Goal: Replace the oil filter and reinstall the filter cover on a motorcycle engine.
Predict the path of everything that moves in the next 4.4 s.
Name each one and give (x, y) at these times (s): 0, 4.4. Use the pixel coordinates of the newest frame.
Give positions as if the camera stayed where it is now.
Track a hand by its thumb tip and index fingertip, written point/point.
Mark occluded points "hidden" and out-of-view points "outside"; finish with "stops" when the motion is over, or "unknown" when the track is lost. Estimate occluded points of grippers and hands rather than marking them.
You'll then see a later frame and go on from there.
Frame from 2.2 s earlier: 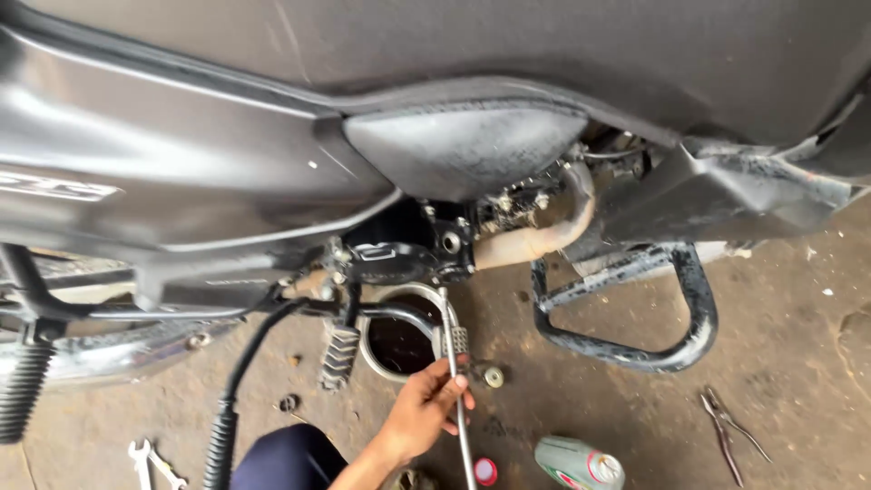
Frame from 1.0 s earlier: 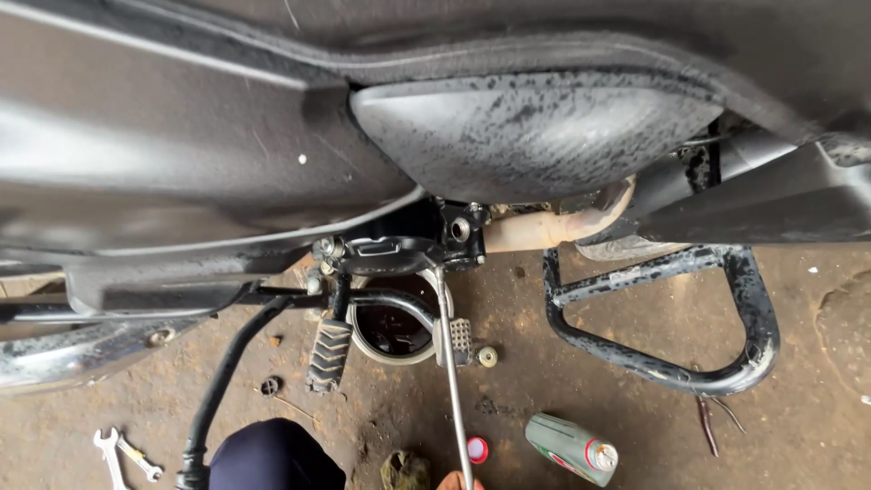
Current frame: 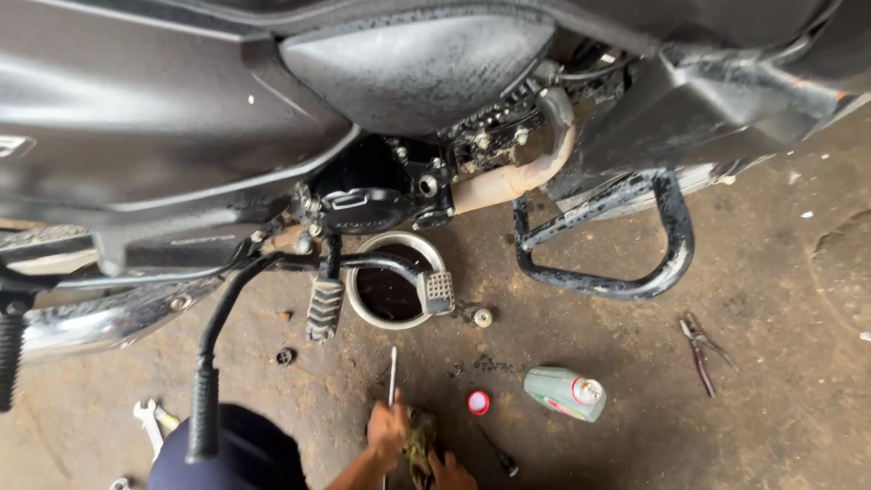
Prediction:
dirty olive rag: (419, 442) (418, 244)
left hand: (392, 390)/(399, 411) outside

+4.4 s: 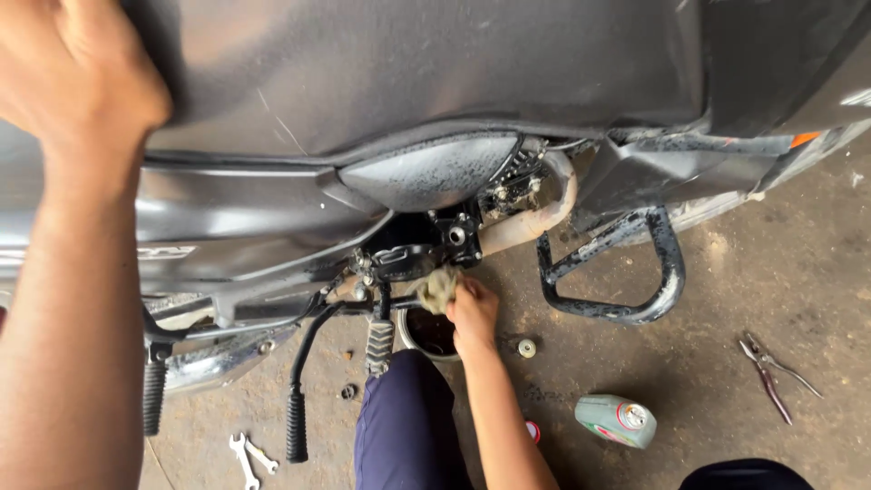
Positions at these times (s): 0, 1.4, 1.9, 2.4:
dirty olive rag: (437, 289) (470, 258) (463, 266) (487, 296)
right hand: (455, 282)/(448, 282) (475, 255)/(475, 247) (457, 273)/(460, 272) (494, 303)/(493, 292)

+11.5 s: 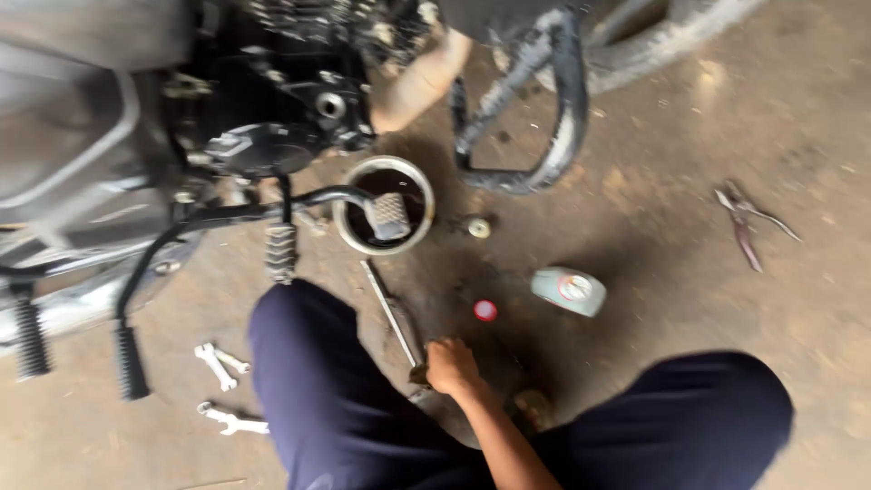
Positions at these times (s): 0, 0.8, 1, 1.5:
dirty olive rag: (422, 373) (426, 369) (426, 369) (476, 363)
right hand: (431, 360)/(423, 352) (498, 346)/(502, 341) (517, 360)/(528, 346) (501, 335)/(498, 321)

